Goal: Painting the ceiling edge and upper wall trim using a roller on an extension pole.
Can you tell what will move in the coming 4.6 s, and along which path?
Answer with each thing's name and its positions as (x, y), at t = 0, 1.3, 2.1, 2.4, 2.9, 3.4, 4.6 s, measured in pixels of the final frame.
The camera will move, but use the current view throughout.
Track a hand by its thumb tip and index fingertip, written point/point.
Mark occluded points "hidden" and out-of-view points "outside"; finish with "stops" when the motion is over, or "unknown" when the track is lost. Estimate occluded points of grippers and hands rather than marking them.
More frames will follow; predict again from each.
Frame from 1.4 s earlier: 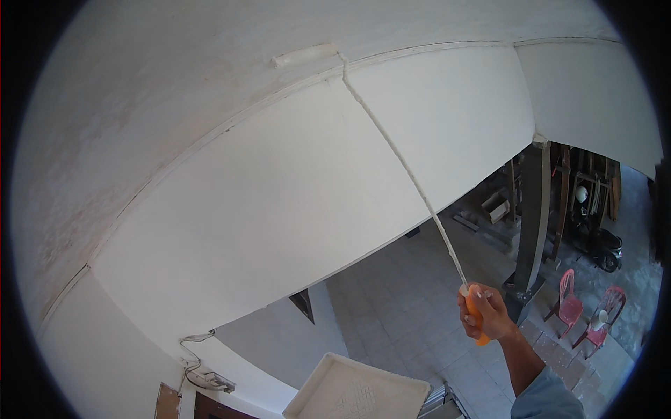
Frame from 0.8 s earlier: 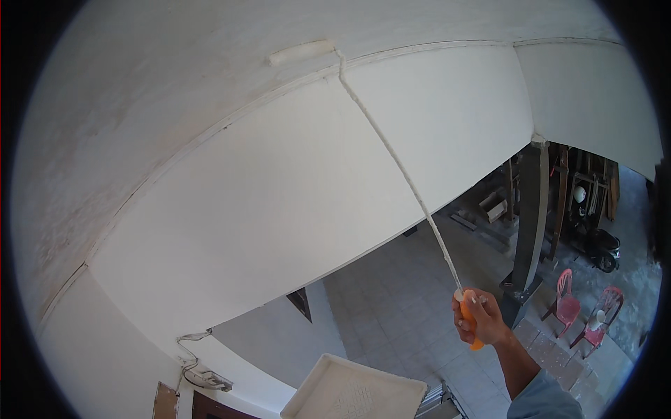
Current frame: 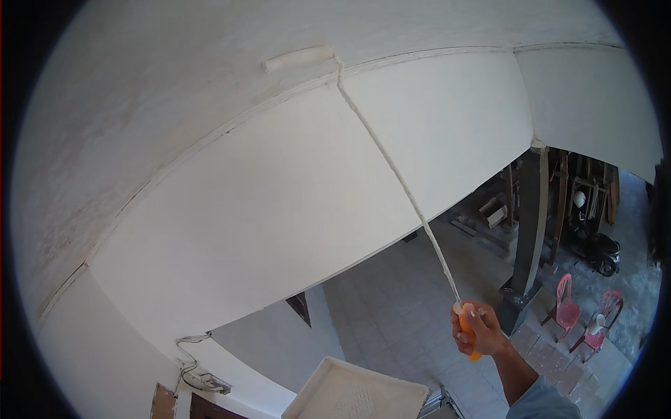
long paint roller with orange handle: (399, 178) (388, 186) (364, 195) (366, 190) (358, 192) (353, 198) (364, 190)
right hand: (472, 307)/(456, 325) (454, 322)/(440, 339) (431, 310)/(422, 327) (431, 328)/(421, 342) (426, 327)/(419, 340) (424, 338)/(414, 351) (436, 341)/(428, 356)

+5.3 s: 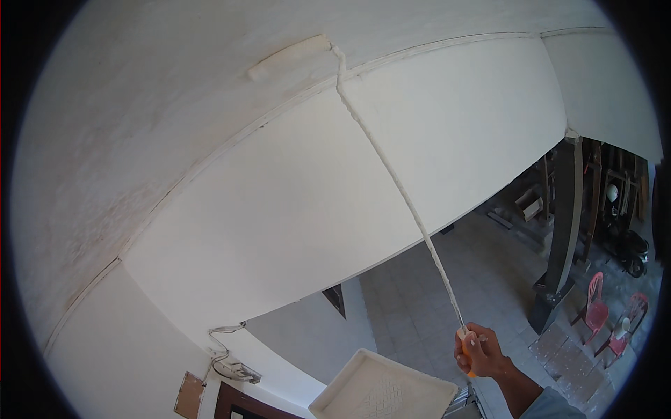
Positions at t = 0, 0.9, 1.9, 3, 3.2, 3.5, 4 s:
long paint roller with orange handle: (397, 183) (379, 178) (373, 179) (396, 169) (399, 170) (399, 170) (405, 166)
white plastic paint tray: (382, 396) (380, 402) (375, 408) (379, 401) stops
left hand: outside/(385, 415) outside outside stops
right hand: (469, 334)/(460, 349) (463, 335)/(456, 350) (452, 334)/(449, 347) (467, 325)/(463, 339) (468, 320)/(464, 334) (465, 322)/(461, 337) (466, 315)/(461, 330)

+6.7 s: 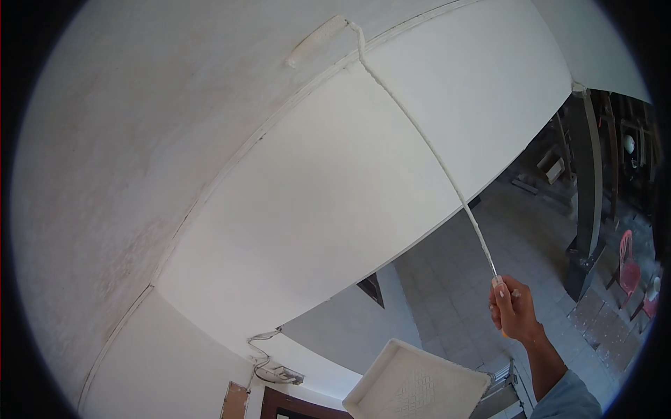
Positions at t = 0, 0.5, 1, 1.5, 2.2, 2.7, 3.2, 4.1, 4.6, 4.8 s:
long paint roller with orange handle: (427, 141) (434, 145) (437, 137) (446, 127) (451, 130) (455, 122) (462, 118) (465, 117) (469, 115) (468, 111)
right hand: (497, 280)/(494, 299) (502, 296)/(499, 313) (507, 273)/(504, 291) (511, 253)/(508, 271) (512, 267)/(507, 284) (513, 258)/(510, 276) (519, 254)/(513, 273) (517, 268)/(513, 283) (519, 259)/(515, 276) (515, 241)/(511, 260)

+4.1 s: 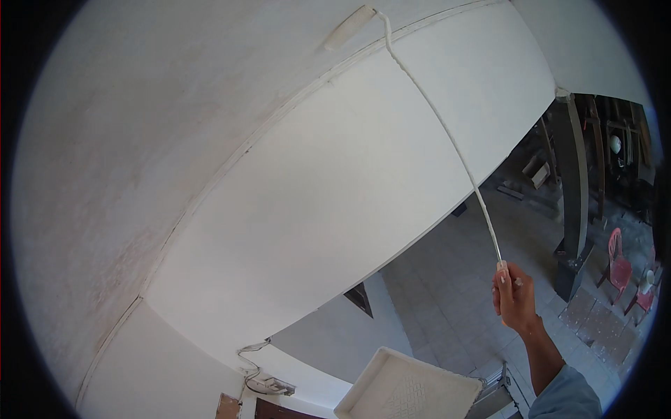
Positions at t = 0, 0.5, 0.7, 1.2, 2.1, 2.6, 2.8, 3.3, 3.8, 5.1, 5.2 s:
long paint roller with orange handle: (446, 129) (449, 126) (448, 122) (451, 121) (455, 119) (459, 113) (461, 116) (462, 117) (470, 119) (436, 330) (439, 351)
right hand: (500, 273)/(496, 288) (502, 265)/(498, 280) (497, 247)/(494, 265) unknown

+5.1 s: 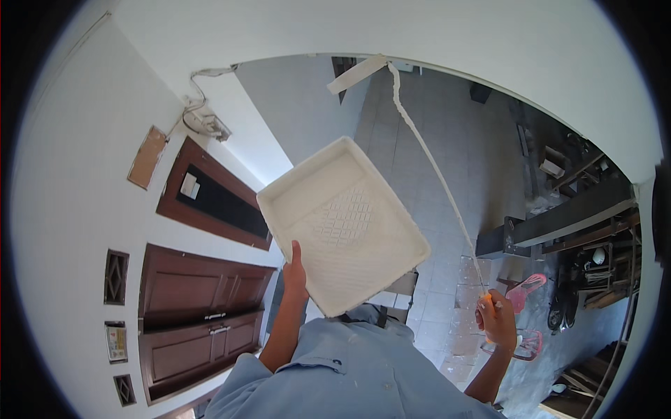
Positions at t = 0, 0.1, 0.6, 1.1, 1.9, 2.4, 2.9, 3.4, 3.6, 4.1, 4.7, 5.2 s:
long paint roller with orange handle: (438, 174) (422, 197) (383, 251) (394, 269) (395, 272) (393, 272) (405, 271) (404, 268) (402, 269) (401, 268) (382, 268) (368, 271)
white plastic paint tray: (343, 223) (341, 225) (329, 224) hidden hidden (334, 238) (336, 238) stops
right hand: (478, 300)/(478, 308) (470, 307)/(471, 314) (448, 323)/(452, 329) (477, 336)/(480, 343) (457, 337)/(466, 341) (448, 344)/(452, 346) (465, 337)/(469, 342) (484, 322)/(485, 332) (487, 325)/(489, 334) (489, 329)/(492, 337) (448, 329)/(452, 332) (429, 338)/(430, 339)

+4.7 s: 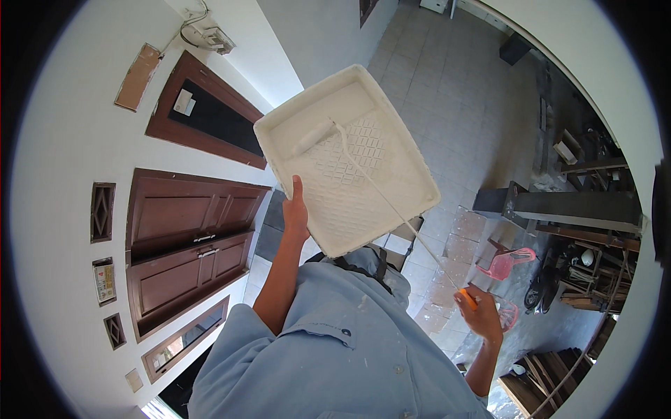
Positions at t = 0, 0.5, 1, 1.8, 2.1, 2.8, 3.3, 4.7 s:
long paint roller with orange handle: (396, 212) (380, 212) (361, 212) (313, 215) (310, 215) (303, 216) (303, 217) (372, 202)
white plastic paint tray: (347, 159) (347, 162) (329, 159) (264, 161) (260, 160) (251, 156) (251, 162) (337, 155)
left hand: (298, 177)/(308, 183) (296, 177)/(307, 183) (276, 180)/(292, 179) (228, 188)/(240, 183) unknown
right hand: (457, 297)/(458, 299) (435, 302)/(435, 302) (459, 265)/(440, 261) (370, 230)/(387, 204) (364, 224)/(383, 203) (362, 225)/(380, 208) unknown

